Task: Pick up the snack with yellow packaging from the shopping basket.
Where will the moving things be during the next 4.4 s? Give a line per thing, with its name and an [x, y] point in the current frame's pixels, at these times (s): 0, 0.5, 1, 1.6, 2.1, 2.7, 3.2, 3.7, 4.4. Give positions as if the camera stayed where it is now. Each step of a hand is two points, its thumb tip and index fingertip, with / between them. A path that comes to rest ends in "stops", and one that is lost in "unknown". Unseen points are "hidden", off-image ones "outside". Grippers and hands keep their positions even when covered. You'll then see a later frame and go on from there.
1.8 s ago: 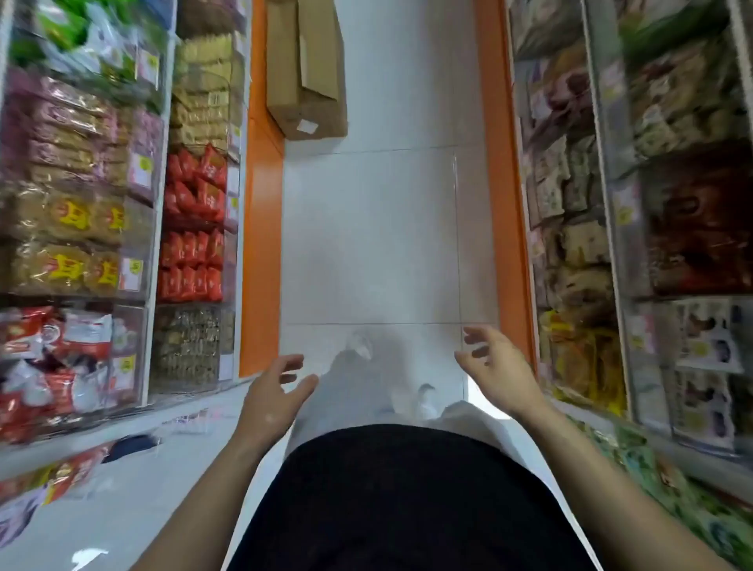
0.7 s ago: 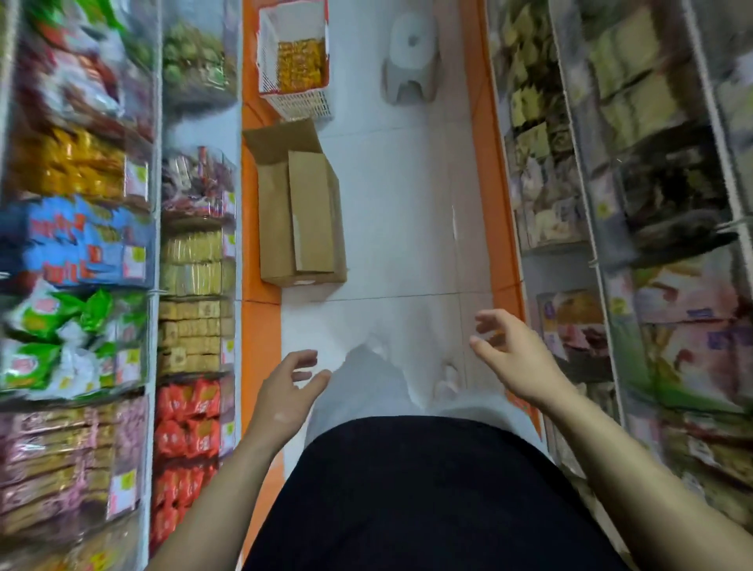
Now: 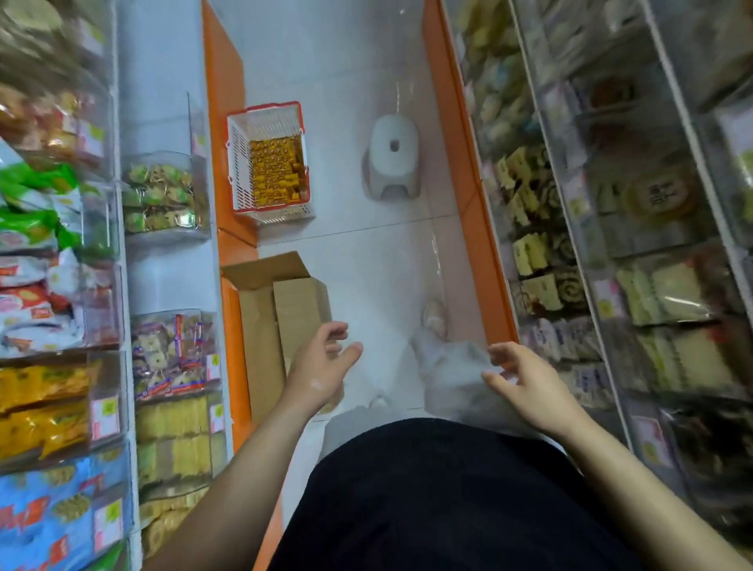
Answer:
left hand: [357, 344]/[348, 327] [300, 200]/[290, 195] outside outside outside [243, 112]/[238, 126] [258, 194]/[261, 212] [260, 197]/[257, 210] [268, 197]/[254, 204]
right hand: [482, 372]/[487, 350] [403, 129]/[406, 122] [416, 11]/[425, 11] outside outside [229, 77]/[229, 81] [261, 186]/[253, 188] [268, 190]/[253, 191] [270, 198]/[256, 196]

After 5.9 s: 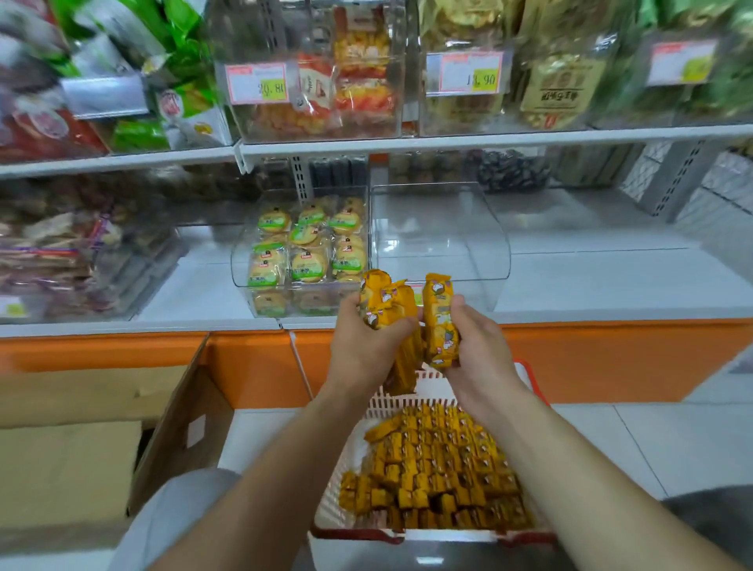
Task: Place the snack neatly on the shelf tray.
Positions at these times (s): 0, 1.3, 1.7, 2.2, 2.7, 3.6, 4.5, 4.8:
yellow snack packet: [439, 320] [384, 226] stops
yellow snack packet: hidden hidden hidden [424, 277] [446, 255] [399, 222] stops
yellow snack packet: hidden hidden hidden hidden hidden hidden [390, 272] [407, 260]
yellow snack packet: [389, 318] [341, 257] [336, 257] [404, 277] [401, 270] [331, 251] [373, 249] [376, 253]
left hand: [417, 318]/[387, 297] [358, 263]/[334, 235] [356, 263]/[335, 240] [427, 272]/[408, 255] [421, 256]/[405, 244] [354, 259]/[331, 231] [406, 250]/[386, 251] [383, 252]/[382, 248]
right hand: [454, 296]/[422, 305] [388, 220]/[386, 206] [391, 224]/[398, 205] [417, 294]/[413, 261] [461, 260]/[460, 246] [400, 222]/[396, 209] [376, 302]/[386, 264] [407, 278]/[396, 253]

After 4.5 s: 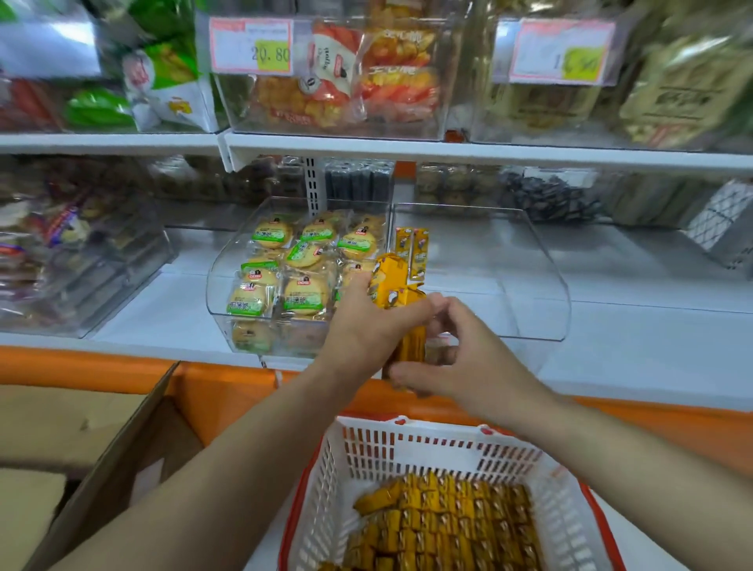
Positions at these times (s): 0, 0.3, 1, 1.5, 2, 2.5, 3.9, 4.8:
yellow snack packet: [411, 330] [434, 312] [462, 258] [450, 254] [434, 255] stops
yellow snack packet: [389, 288] [393, 293] [371, 285] [366, 281] [364, 282] [416, 301] [463, 264] [449, 257]
left hand: [436, 297]/[406, 292] [402, 293]/[401, 287] [393, 300]/[366, 266] [377, 290]/[363, 260] [376, 290]/[359, 261] [421, 334]/[414, 282] [407, 311]/[366, 259] [414, 324]/[380, 277]
right hand: [387, 374]/[406, 317] [433, 335]/[420, 298] [470, 257]/[485, 245] [449, 251]/[448, 233] [434, 245]/[444, 221] [449, 294]/[447, 267] [462, 257]/[464, 242] [458, 256]/[462, 249]

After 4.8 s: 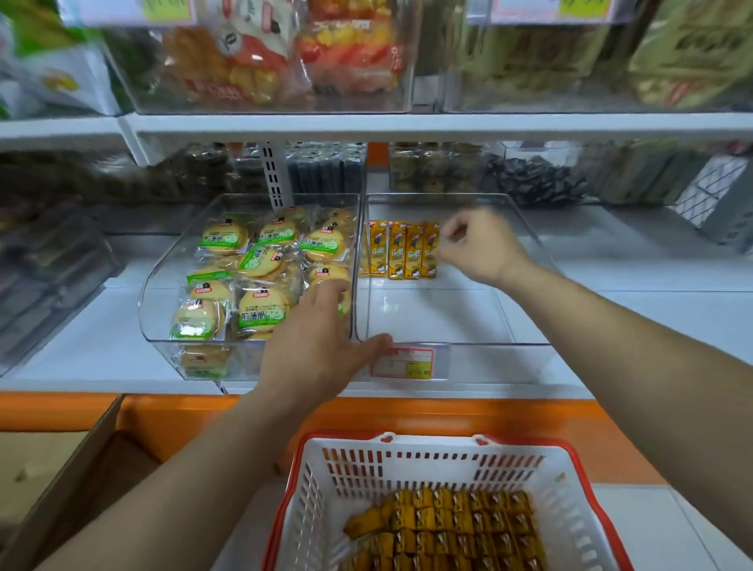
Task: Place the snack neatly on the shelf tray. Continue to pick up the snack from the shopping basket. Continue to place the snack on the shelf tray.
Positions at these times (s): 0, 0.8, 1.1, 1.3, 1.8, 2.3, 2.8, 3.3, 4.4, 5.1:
yellow snack packet: hidden hidden hidden hidden hidden [420, 511] [448, 523] [571, 556] [469, 278] [443, 247]
yellow snack packet: hidden hidden hidden hidden [399, 520] [389, 503] [404, 493] [417, 482] [328, 343] [318, 320]
left hand: [392, 337]/[350, 282] [389, 547]/[374, 521] [386, 540]/[363, 500] [403, 547]/[378, 496] [399, 546]/[383, 499] [402, 509]/[382, 481] [432, 479]/[417, 481] [485, 468]/[435, 417] [379, 317]/[341, 289] [355, 302]/[323, 280]
right hand: [440, 251]/[444, 242] [432, 541]/[428, 509] [403, 554]/[405, 498] [399, 551]/[403, 496] [409, 549]/[413, 497] [415, 520]/[417, 478] [443, 465]/[422, 471] [523, 422]/[480, 448] [470, 278]/[485, 250] [453, 238]/[449, 221]

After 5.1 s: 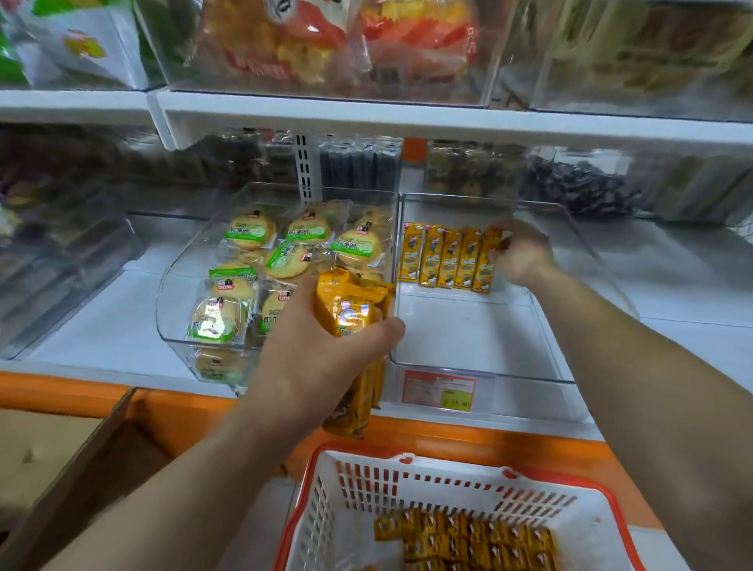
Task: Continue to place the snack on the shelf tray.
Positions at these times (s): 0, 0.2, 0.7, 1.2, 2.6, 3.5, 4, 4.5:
yellow snack packet: hidden hidden [417, 374] [505, 385] [514, 263] stops
yellow snack packet: hidden hidden hidden hidden [394, 325] [442, 356] [544, 439] [552, 390]
yellow snack packet: [354, 341] [355, 342] [380, 329] [430, 349] [355, 300] [404, 328] [515, 408] [461, 361]
left hand: [398, 325]/[363, 295] [400, 325]/[364, 293] [474, 332]/[421, 319] [498, 346]/[479, 333] [403, 316]/[387, 299] [452, 340]/[439, 322] [599, 448]/[572, 398] [539, 371]/[513, 356]
right hand: [495, 248]/[492, 228] [495, 248]/[512, 223] [422, 501]/[437, 381] [502, 411]/[488, 370] [516, 255]/[514, 229] [505, 327]/[496, 296] [594, 399]/[563, 359] [584, 420]/[618, 400]

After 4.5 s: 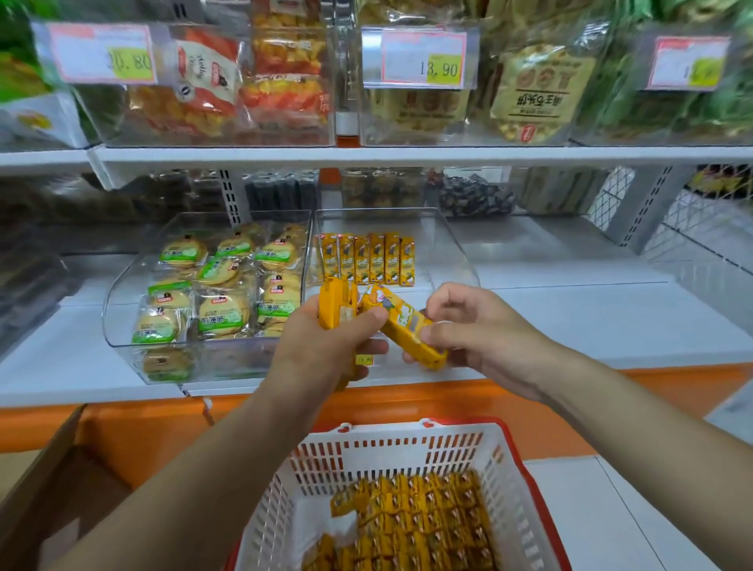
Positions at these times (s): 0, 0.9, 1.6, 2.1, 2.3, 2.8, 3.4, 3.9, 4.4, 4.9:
yellow snack packet: [405, 326] [427, 249] [422, 254] stops
yellow snack packet: [337, 312] [331, 295] [362, 273] [381, 276] [404, 285] [440, 296] [520, 249] [439, 224] [425, 240] [427, 254]
left hand: [383, 308]/[373, 305] [348, 287]/[335, 263] [374, 282]/[360, 249] [395, 291]/[376, 263] [422, 303]/[406, 271] [435, 295]/[414, 265] [428, 254]/[420, 228] [417, 253]/[416, 232] [411, 264]/[405, 236] [409, 271]/[401, 237]
right hand: [416, 336]/[431, 318] [431, 244]/[433, 226] [424, 245]/[424, 236] [421, 243]/[416, 236] [407, 278]/[401, 259] [446, 303]/[456, 300] [520, 247]/[535, 227] [433, 228]/[438, 200] [431, 231]/[432, 229] [429, 232]/[429, 215]

